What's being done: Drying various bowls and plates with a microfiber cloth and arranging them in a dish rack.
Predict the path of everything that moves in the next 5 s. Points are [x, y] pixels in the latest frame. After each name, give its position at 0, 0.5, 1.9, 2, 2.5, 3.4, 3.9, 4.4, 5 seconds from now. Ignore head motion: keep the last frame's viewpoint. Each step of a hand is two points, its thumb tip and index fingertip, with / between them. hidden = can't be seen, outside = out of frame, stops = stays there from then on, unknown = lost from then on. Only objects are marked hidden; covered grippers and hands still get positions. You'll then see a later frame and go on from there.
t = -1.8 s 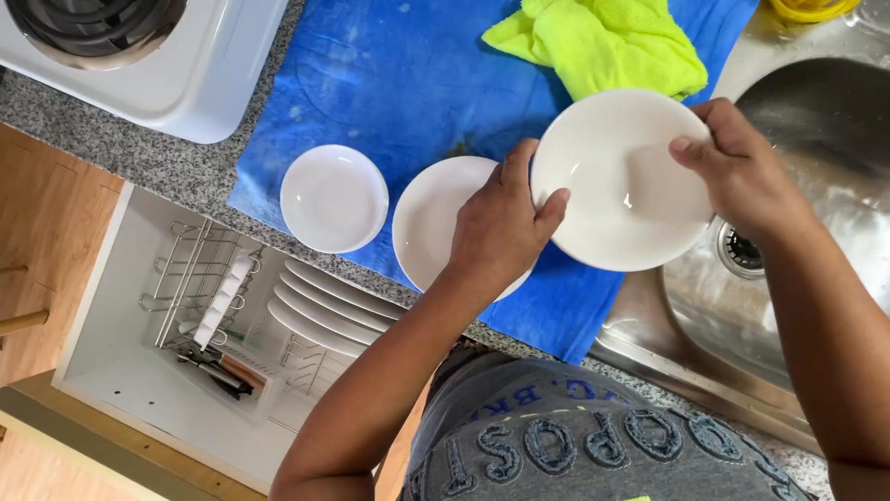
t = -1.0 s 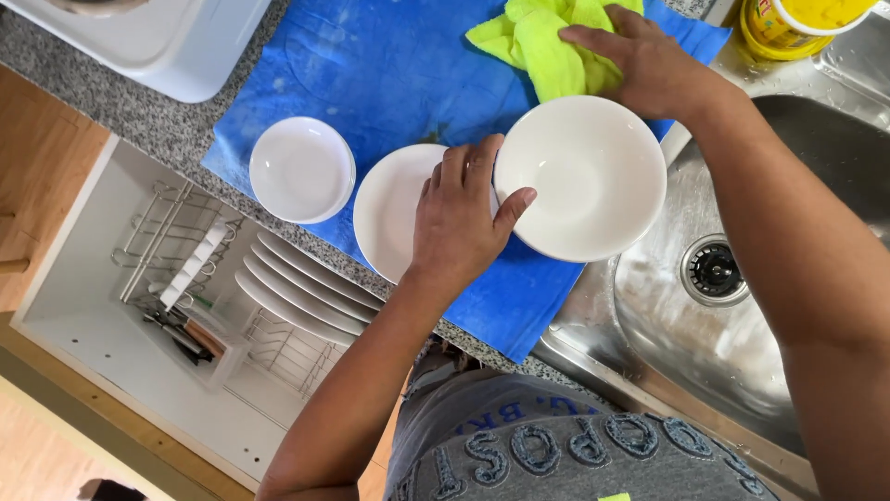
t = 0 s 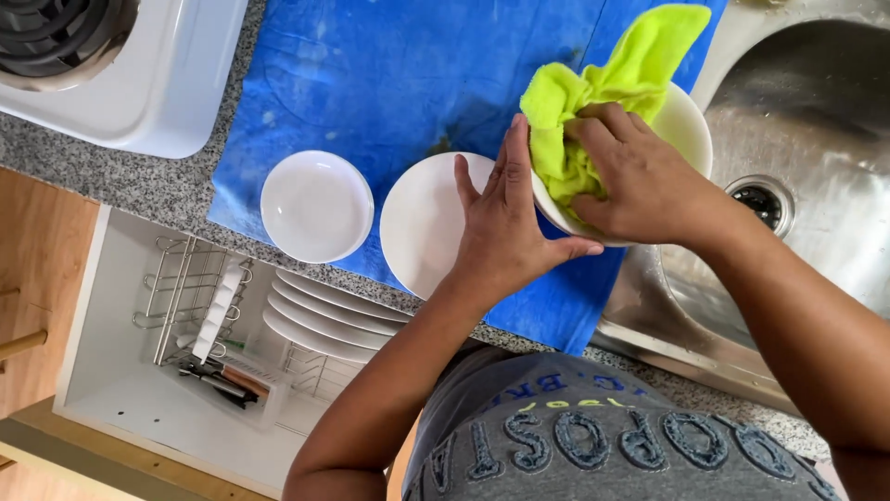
neon yellow microfiber cloth: [598, 104] [689, 197] [630, 135] [604, 124] [679, 225] [755, 147] [794, 123] outside outside
large white bowl: [622, 163] [615, 155] [617, 154] [617, 154] [625, 155] [631, 138] [597, 73] [609, 83] [564, 100]
left hand: [603, 254]/[515, 124] [594, 258]/[521, 128] [597, 258]/[527, 122] [598, 257]/[527, 122] [592, 246]/[536, 123] [611, 181]/[633, 162] [486, 99]/[510, 74] [522, 134]/[530, 114] [509, 136]/[519, 108]
right hand: [582, 204]/[569, 133] [716, 171]/[628, 168] [655, 175]/[638, 161] [605, 172]/[599, 141] [701, 239]/[630, 238] [617, 261]/[620, 171] [699, 154]/[740, 87] [710, 10]/[688, 9] [616, 8]/outside

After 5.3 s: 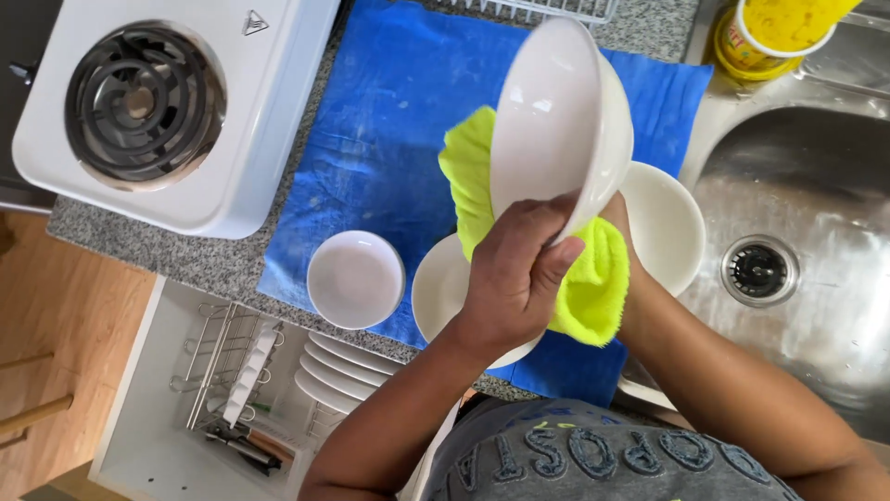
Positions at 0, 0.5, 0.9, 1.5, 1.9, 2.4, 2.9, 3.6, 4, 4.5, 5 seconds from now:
neon yellow microfiber cloth: [584, 271] [640, 306] [634, 224] [617, 208] [600, 192] [565, 253] [591, 200] [627, 254] [600, 205] [635, 224] [588, 269]
large white bowl: [559, 132] [536, 192] [472, 149] [419, 139] stops
large white bowl: [647, 230] [647, 230] [647, 230] [647, 230] [586, 243] [617, 227] [611, 248] [613, 230] [611, 232] [617, 232] [627, 229]
left hand: [577, 248]/[577, 201] [544, 282]/[565, 264] [492, 246]/[498, 227] [451, 206]/[442, 192] [595, 315]/[534, 205] [593, 309]/[524, 201] [592, 313]/[518, 202] [590, 307]/[520, 202] [592, 308]/[516, 203] [592, 311]/[528, 202] [594, 310]/[532, 201]
right hand: [614, 122]/[608, 112] [622, 180]/[614, 160] [686, 204]/[678, 178] unknown

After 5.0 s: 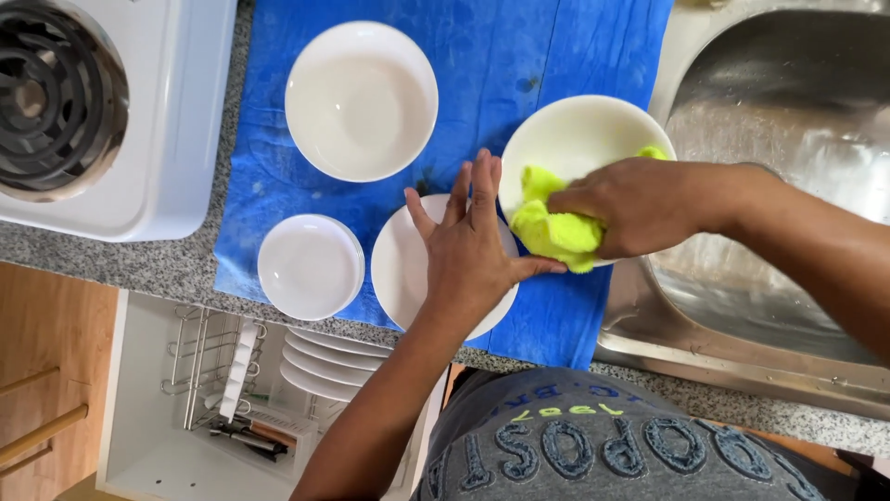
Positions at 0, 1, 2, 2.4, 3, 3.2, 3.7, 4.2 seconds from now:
neon yellow microfiber cloth: [559, 223] [642, 93] [502, 117] [764, 45] [579, 120] [608, 118] [564, 176] [550, 195]
large white bowl: [587, 175] [578, 186] outside outside [513, 8] stops
large white bowl: hidden [605, 191] [605, 191] [605, 191] [605, 191] [580, 182] [589, 170] [601, 172]
left hand: [568, 266]/[486, 155] [536, 194]/[555, 195] [406, 0]/[418, 12] [517, 32]/[526, 29] [546, 228]/[485, 118] [572, 266]/[497, 162] [570, 262]/[502, 147] [582, 260]/[505, 149]
right hand: [583, 259]/[555, 213] [633, 168]/[649, 64] [535, 164]/[517, 111] [750, 97]/[788, 39] [566, 216]/[583, 101] [549, 215]/[546, 154] [577, 215]/[531, 205] [567, 245]/[570, 206]

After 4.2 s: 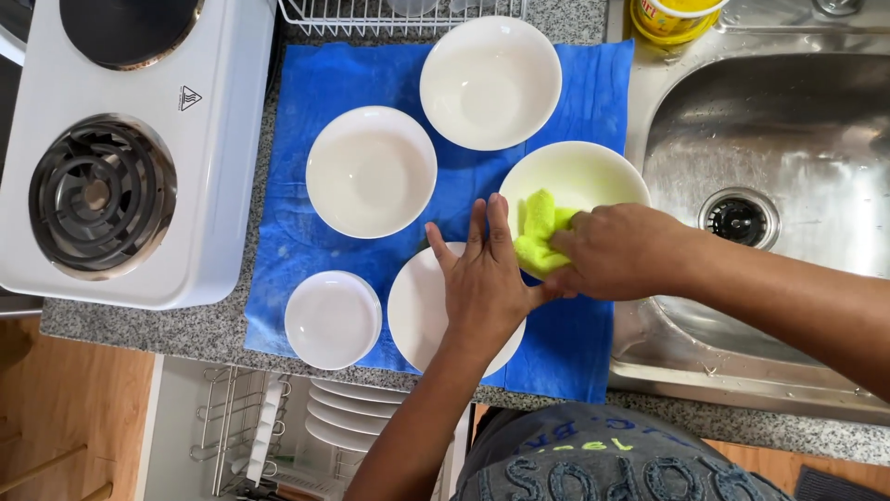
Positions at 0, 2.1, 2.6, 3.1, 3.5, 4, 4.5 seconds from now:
neon yellow microfiber cloth: [542, 232] hidden [584, 248] [577, 245] [634, 226] [544, 267] [479, 353]
large white bowl: [574, 209] [277, 46] [305, 57] [305, 69] [309, 93] stops
left hand: [578, 288]/[495, 197] [297, 105]/[323, 85] [328, 107]/[339, 96] [310, 129]/[333, 94] [311, 200]/[318, 174] [458, 383]/[391, 347] [470, 374]/[397, 335]

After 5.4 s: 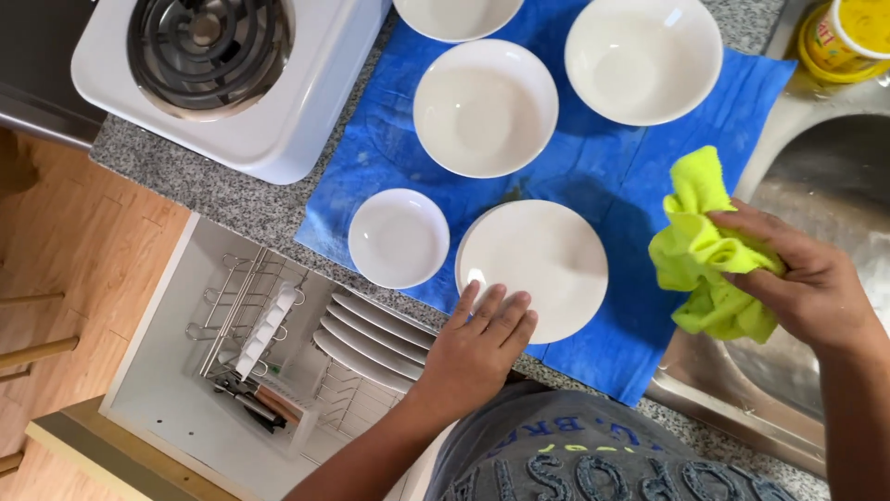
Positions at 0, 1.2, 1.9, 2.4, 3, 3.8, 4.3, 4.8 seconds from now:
neon yellow microfiber cloth: [712, 253] [806, 216] [853, 249] [536, 250] [555, 228] [762, 345] [609, 253] [674, 282]
small white plate: [534, 271] [725, 262] [674, 214] [682, 207] stops
small white plate: hidden [526, 262] [526, 262] [528, 271] [527, 270] [535, 277] [571, 263] [613, 246]
left hand: [518, 336]/[533, 312] [674, 294]/[688, 282] [629, 272]/[647, 233] [529, 348]/[456, 288] [530, 338]/[446, 279] [519, 342]/[530, 327] [565, 294]/[571, 278] [550, 253]/[555, 239]
right hand: [734, 276]/[721, 220] [834, 227]/[854, 187] outside/[878, 186] [508, 296]/[509, 217] [540, 273]/[498, 240] [778, 353]/[734, 295] [631, 285]/[628, 224] [687, 310]/[689, 275]

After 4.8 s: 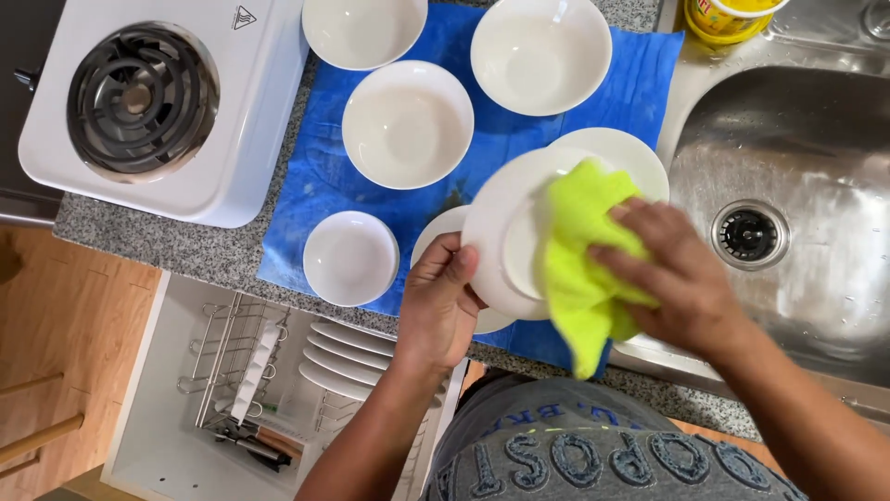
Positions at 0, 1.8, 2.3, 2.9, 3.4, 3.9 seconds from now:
neon yellow microfiber cloth: [587, 257] hidden [799, 191] [460, 244] [490, 244] [505, 258]
small white plate: [535, 234] [608, 176] [599, 187] stops
left hand: [471, 251]/[479, 237] [613, 231]/[621, 219] [600, 274]/[589, 249] [494, 336]/[405, 297] [487, 329]/[399, 294] [488, 328]/[399, 293]

